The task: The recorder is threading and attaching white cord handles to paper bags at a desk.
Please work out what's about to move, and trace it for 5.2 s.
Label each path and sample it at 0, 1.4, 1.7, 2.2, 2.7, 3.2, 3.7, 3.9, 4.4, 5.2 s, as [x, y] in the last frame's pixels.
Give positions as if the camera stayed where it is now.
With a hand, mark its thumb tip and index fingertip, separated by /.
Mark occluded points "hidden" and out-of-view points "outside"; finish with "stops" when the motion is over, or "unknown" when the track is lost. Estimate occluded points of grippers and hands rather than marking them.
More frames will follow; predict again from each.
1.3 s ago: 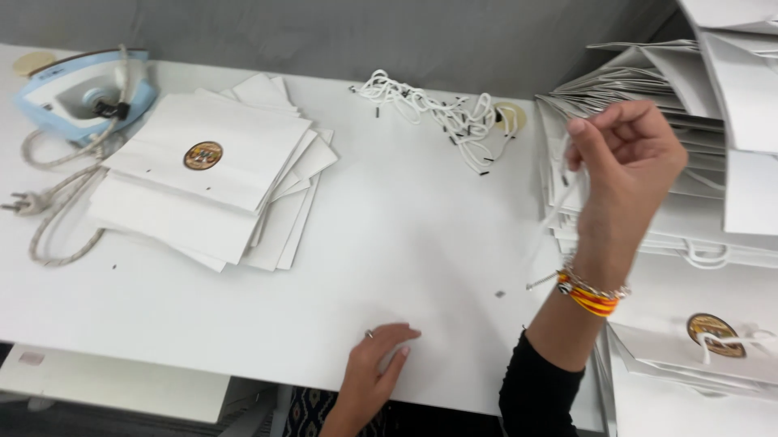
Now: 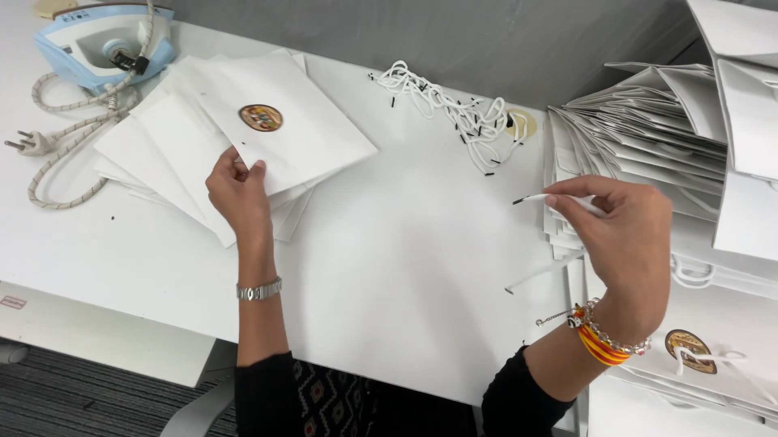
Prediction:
white paper bag with round logo: [270, 131] [424, 281] [413, 274] [420, 267] stops
white cord with black tips: [571, 218] [416, 241] [405, 253] [407, 252] [414, 253] [430, 254] [490, 226] [491, 226] [481, 235] [454, 264]
left hand: [257, 166]/[228, 148] [392, 238]/[400, 242] [387, 248]/[403, 247] [389, 250]/[399, 255] [387, 244]/[389, 251] [394, 241]/[396, 245] [388, 254]/[393, 249] stops
right hand: [550, 197]/[554, 189] [401, 240]/[401, 235] [406, 252]/[405, 248] [399, 251]/[398, 243] [401, 252]/[400, 245] [426, 240]/[426, 238] [588, 206]/[583, 200] [590, 208]/[586, 197] [553, 211]/[542, 226] [462, 223]/[457, 223]

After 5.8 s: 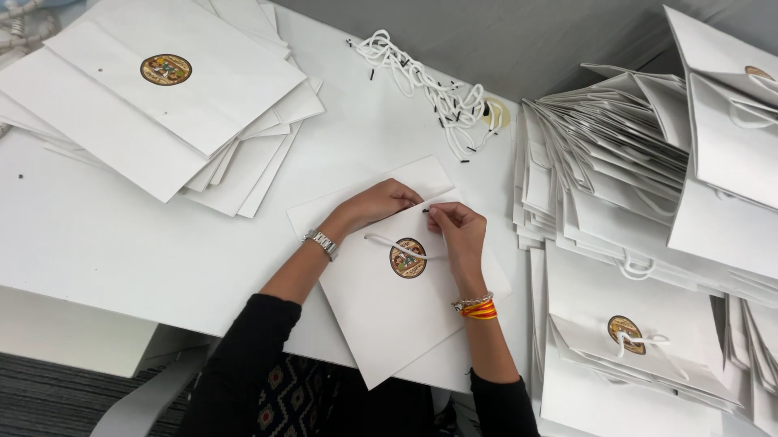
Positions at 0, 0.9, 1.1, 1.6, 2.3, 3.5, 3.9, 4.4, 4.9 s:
white paper bag with round logo: [400, 267] [406, 272] [408, 273] [414, 272] [413, 262] [418, 268] [418, 269] [419, 270] [398, 256]
white cord with black tips: [416, 254] [418, 262] [430, 253] [452, 230] [465, 246] [466, 244] [467, 245] [470, 244] [450, 275]
white cord with black tips: hidden hidden hidden hidden hidden [587, 87] [586, 92] [575, 113] [513, 239]
left hand: [411, 207]/[425, 212] [421, 212]/[423, 212] [418, 209]/[418, 211] [433, 210]/[414, 218] [436, 246]/[460, 223] [432, 247]/[445, 233] [431, 247]/[445, 233] [435, 249]/[444, 236] [418, 258]/[429, 251]
right hand: [434, 209]/[431, 209] [438, 215]/[439, 206] [453, 218]/[453, 212] [482, 207]/[476, 210] [509, 183]/[507, 177] [709, 32]/[695, 30] [739, 27]/[741, 23] [657, 50]/[653, 34] [493, 173]/[485, 176]

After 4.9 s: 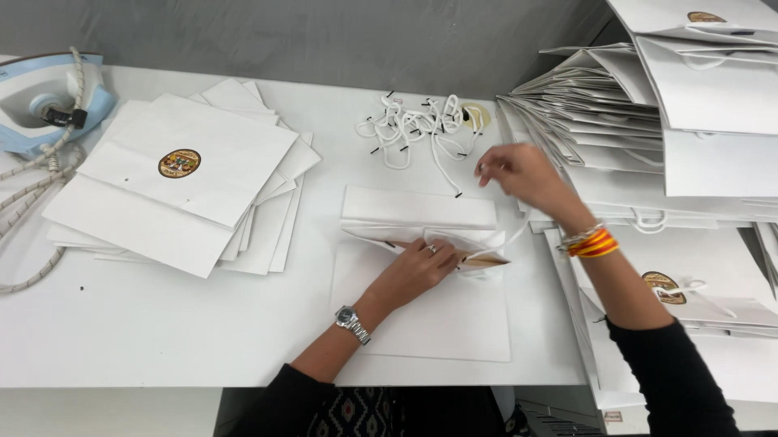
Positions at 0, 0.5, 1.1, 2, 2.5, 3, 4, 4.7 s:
white paper bag with round logo: [421, 269] [413, 285] [414, 282] [410, 281] [398, 278] [393, 287] [393, 292] [397, 283]
white cord with black tips: [474, 274] [464, 293] [465, 296] [457, 291] [436, 297] hidden hidden hidden
white cord with black tips: [523, 225] [486, 243] [486, 275] [473, 280] [457, 293] [429, 320] [393, 335] [370, 294]
left hand: [440, 266]/[448, 257] [422, 284]/[448, 272] [432, 283]/[444, 273] [431, 277]/[444, 264] [416, 280]/[430, 263] [410, 262]/[395, 275] [366, 280]/[365, 264] [361, 249]/[359, 257]
right hand: [486, 170]/[479, 175] [461, 186]/[456, 188] [432, 245]/[435, 246] [432, 252]/[453, 251] [431, 248]/[445, 249] [407, 263]/[418, 263] [385, 289]/[395, 276] [368, 303]/[376, 287]

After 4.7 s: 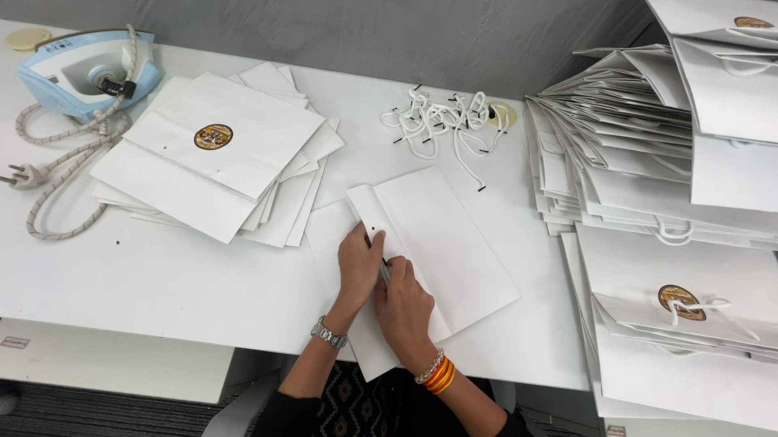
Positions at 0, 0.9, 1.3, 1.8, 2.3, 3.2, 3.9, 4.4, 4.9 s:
white paper bag with round logo: [413, 267] [431, 251] [435, 252] [435, 253] [436, 254] [426, 242] stops
white cord with black tips: [387, 274] [420, 268] [421, 271] [423, 273] [423, 275] [460, 219] [453, 201] [445, 199] [441, 192]
left hand: [382, 232]/[379, 240] [408, 209]/[410, 206] [404, 207]/[409, 208] [404, 212]/[410, 211] [397, 214]/[400, 217] [412, 222]/[407, 221] [420, 240]/[416, 228] [422, 236]/[413, 227] [425, 237]/[412, 231]
right hand: [384, 283]/[393, 268] [419, 204]/[416, 197] [420, 207]/[416, 201] [417, 208]/[413, 201] [418, 208]/[417, 203] [471, 190]/[468, 189] [462, 214]/[459, 174] [444, 200]/[447, 214] [451, 198]/[441, 195]

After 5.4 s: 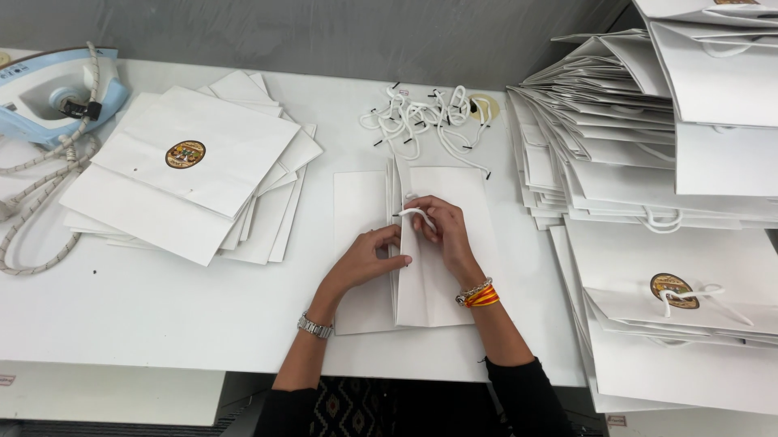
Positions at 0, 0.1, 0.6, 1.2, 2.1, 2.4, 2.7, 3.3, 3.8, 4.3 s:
white cord with black tips: hidden hidden hidden hidden hidden hidden hidden [418, 259] [423, 233] [425, 235]
white cord with black tips: [421, 214] [419, 212] [415, 220] [421, 233] [422, 233] [423, 233] [419, 230] [456, 212] [456, 228] [458, 230]
left hand: [410, 257]/[403, 247] [407, 263]/[403, 245] [398, 264]/[402, 249] [399, 262]/[402, 234] [396, 274]/[405, 242] [392, 274]/[405, 242] [402, 263]/[407, 240] [406, 265]/[418, 225] [424, 281]/[438, 247] [426, 281]/[439, 251]
right hand: [432, 210]/[407, 208] [429, 208]/[407, 208] [412, 257]/[400, 256] [410, 264]/[408, 261] [405, 264]/[410, 261] [409, 260]/[408, 259] [419, 226]/[417, 231] [444, 207]/[446, 206] [464, 201]/[478, 202] [480, 198]/[489, 209]

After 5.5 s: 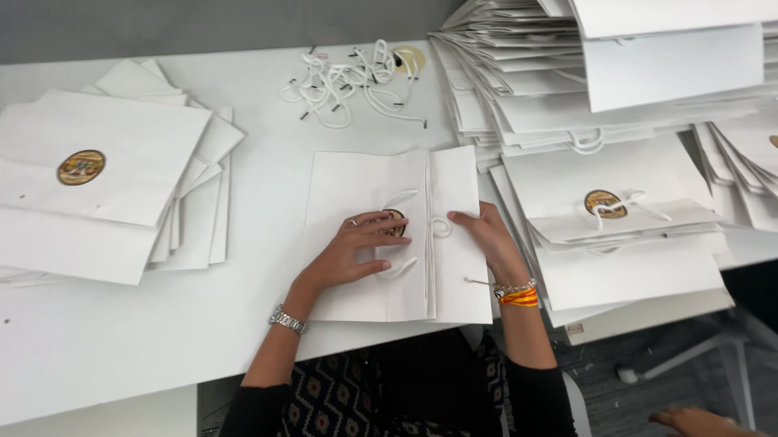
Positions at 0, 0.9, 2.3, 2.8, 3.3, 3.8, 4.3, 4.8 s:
white paper bag with round logo: [399, 237] [633, 234] [586, 228] stops
white cord with black tips: [395, 231] [595, 201] [578, 201] stops
white cord with black tips: [441, 227] [644, 261] [632, 263] stops
white cord with black tips: [331, 114] [331, 114] [331, 114] [335, 169] [368, 178] [340, 200] [389, 195] [368, 205]
left hand: [394, 269]/[406, 244] [397, 265]/[406, 255] [391, 248]/[399, 246] [309, 201]/[314, 196] [335, 209]/[337, 214] [334, 211]/[318, 190] [310, 206]/[280, 175] [161, 176]/[85, 203]
right hand: [451, 215]/[448, 211] [674, 274]/[681, 266] [345, 149]/[337, 126] [347, 189]/[349, 187] [383, 162]/[382, 158] [334, 189]/[328, 179] [324, 202]/[325, 208] [330, 232]/[319, 222]

